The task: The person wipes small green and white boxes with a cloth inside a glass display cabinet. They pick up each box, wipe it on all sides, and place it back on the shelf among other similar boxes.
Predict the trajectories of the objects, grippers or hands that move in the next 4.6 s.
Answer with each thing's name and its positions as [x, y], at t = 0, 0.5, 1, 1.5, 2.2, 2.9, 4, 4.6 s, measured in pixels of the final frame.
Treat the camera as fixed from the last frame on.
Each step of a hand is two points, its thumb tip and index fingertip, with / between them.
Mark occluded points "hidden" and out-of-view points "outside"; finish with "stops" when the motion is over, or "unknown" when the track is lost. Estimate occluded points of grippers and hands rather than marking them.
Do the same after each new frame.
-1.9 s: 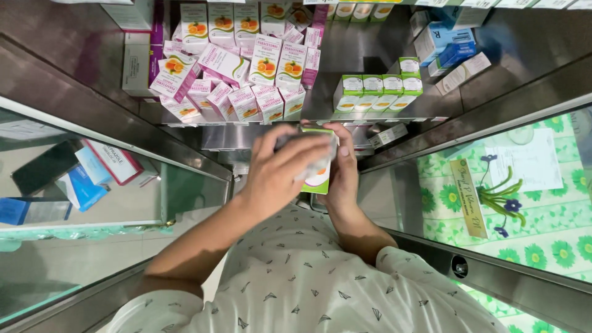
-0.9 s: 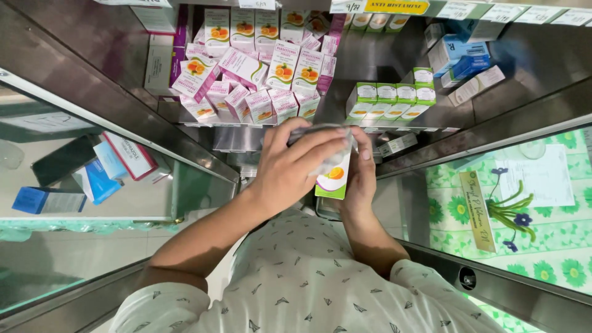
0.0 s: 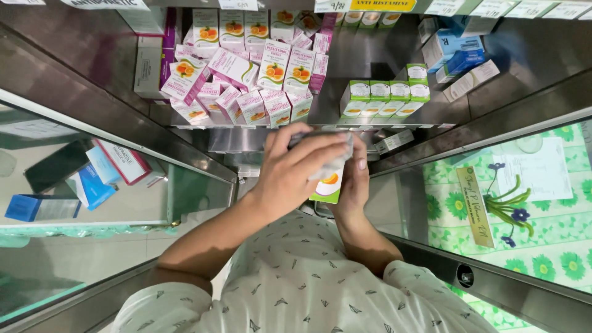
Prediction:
grey cloth: [326, 155] [320, 159] [322, 168] [317, 199] [327, 206] [307, 176] [298, 158] [294, 168]
small green and white box: [330, 174] [323, 178] [327, 183] [323, 163] [339, 169] [319, 173] [311, 174] [309, 161]
left hand: [323, 161]/[345, 145] [316, 162]/[336, 152] [318, 173]/[338, 161] [329, 210]/[331, 189] [328, 207]/[345, 201] [308, 182]/[326, 169] [307, 163]/[318, 152] [303, 167]/[310, 159]
right hand: [363, 163]/[348, 138] [353, 170]/[337, 142] [356, 176]/[341, 146] [335, 166]/[322, 136] [373, 162]/[360, 132] [358, 165]/[335, 134] [347, 167]/[328, 135] [346, 152]/[326, 119]

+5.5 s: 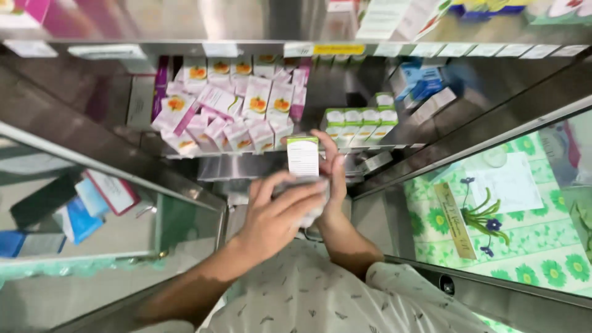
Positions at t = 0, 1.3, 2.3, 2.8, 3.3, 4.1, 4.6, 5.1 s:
grey cloth: [307, 205] [288, 214] [190, 237] [180, 255] [208, 240] [258, 231] [273, 234] [284, 215]
small green and white box: [303, 165] [289, 180] [184, 205] [183, 209] [204, 208] [259, 192] [298, 199] [301, 236]
left hand: [307, 204]/[325, 197] [296, 217]/[301, 208] [203, 237]/[197, 218] [194, 270]/[195, 234] [225, 240]/[210, 227] [266, 231]/[270, 218] [281, 244]/[287, 233] [294, 228]/[300, 211]
right hand: [342, 159]/[315, 131] [332, 175]/[301, 147] [203, 187]/[172, 171] [199, 191]/[171, 170] [217, 187]/[194, 180] [275, 179]/[258, 161] [314, 204]/[310, 173] [323, 215]/[299, 206]

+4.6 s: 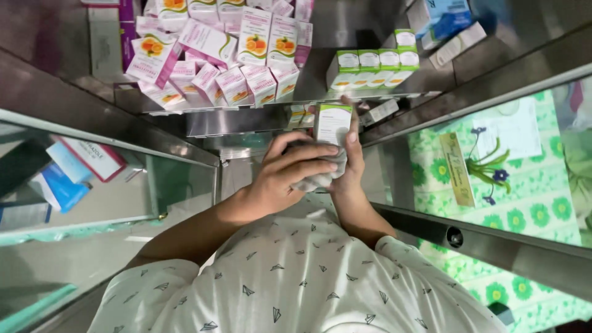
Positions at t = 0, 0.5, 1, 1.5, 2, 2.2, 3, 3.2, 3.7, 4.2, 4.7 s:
grey cloth: [319, 166] [325, 147] [326, 150] [336, 153] [363, 123] [381, 116] [387, 95] [386, 95] [387, 97] [384, 97] [364, 104]
small green and white box: [333, 131] [332, 170] [332, 173] [337, 152] [384, 112] [412, 92] [410, 76] [411, 76] [411, 77] [412, 71] [402, 52]
small green and white box: [388, 64] [388, 64] [388, 64] [388, 64] [388, 64] [388, 64] [388, 64] [388, 64] [388, 64] [437, 35] [401, 24]
left hand: [327, 177]/[335, 165] [335, 161]/[343, 142] [334, 158]/[349, 148] [342, 163]/[356, 151] [373, 133]/[373, 108] [394, 123]/[389, 97] [399, 107]/[393, 80] [398, 105]/[393, 79] [398, 108]/[393, 82] [393, 105]/[387, 80] [373, 111]/[367, 86]
right hand: [353, 136]/[346, 101] [356, 149]/[330, 139] [354, 157]/[324, 144] [350, 142]/[326, 138] [386, 116]/[382, 92] [387, 113]/[420, 93] [405, 96]/[414, 86] [404, 95]/[414, 85] [404, 96]/[414, 86] [402, 90]/[424, 81] [390, 77]/[434, 71]

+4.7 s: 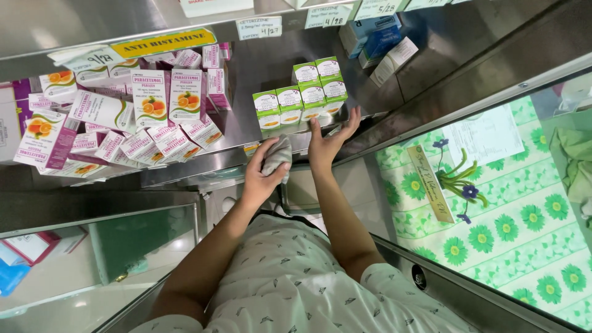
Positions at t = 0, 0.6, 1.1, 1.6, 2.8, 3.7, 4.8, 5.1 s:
grey cloth: [277, 157] [255, 173] [146, 186] hidden hidden [135, 259] [133, 221] [114, 241]
small green and white box: hidden hidden hidden hidden outside [150, 207] [154, 209] [144, 218]
left hand: [288, 163]/[276, 138] [271, 180]/[256, 153] [171, 193]/[129, 156] unknown
right hand: [311, 119]/[353, 109] [295, 152]/[328, 136] [222, 170]/[239, 144] unknown

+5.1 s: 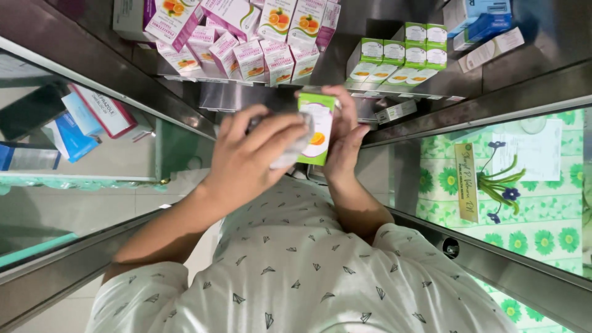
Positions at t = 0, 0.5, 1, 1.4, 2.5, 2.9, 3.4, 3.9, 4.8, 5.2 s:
grey cloth: [289, 141] [297, 124] [307, 126] [297, 119] [316, 153] [319, 139] [308, 153] [299, 151] [306, 151] [315, 141]
small green and white box: [314, 129] [309, 130] [313, 128] [314, 126] [329, 115] [322, 118] [324, 117] [320, 121] [322, 116] [321, 111]
left hand: [293, 151]/[303, 127] [306, 132]/[315, 108] [314, 141]/[326, 117] [310, 134]/[320, 110] [323, 159]/[336, 141] [319, 152]/[338, 129] [314, 164]/[331, 144] [304, 165]/[321, 145] [315, 163]/[327, 143] [322, 149]/[335, 131]
right hand: [372, 128]/[328, 85] [361, 125]/[320, 90] [360, 124]/[327, 93] [362, 121]/[325, 84] [381, 121]/[343, 83] [371, 116]/[331, 80] [378, 121]/[337, 83] [370, 120]/[332, 85] [368, 113]/[334, 84] [347, 97]/[333, 74]

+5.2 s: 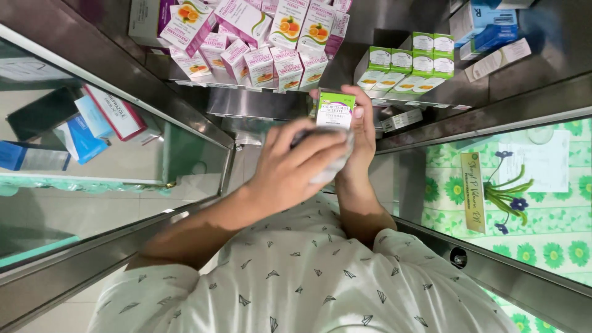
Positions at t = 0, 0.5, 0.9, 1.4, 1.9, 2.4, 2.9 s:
grey cloth: [327, 155] [323, 166] [322, 155] [324, 160] [318, 162] [309, 166] [308, 156]
left hand: [335, 162]/[348, 146] [330, 170]/[344, 156] [329, 164]/[345, 147] [334, 169]/[347, 152] [328, 177]/[341, 157] [317, 177]/[333, 159] [316, 168]/[331, 147]

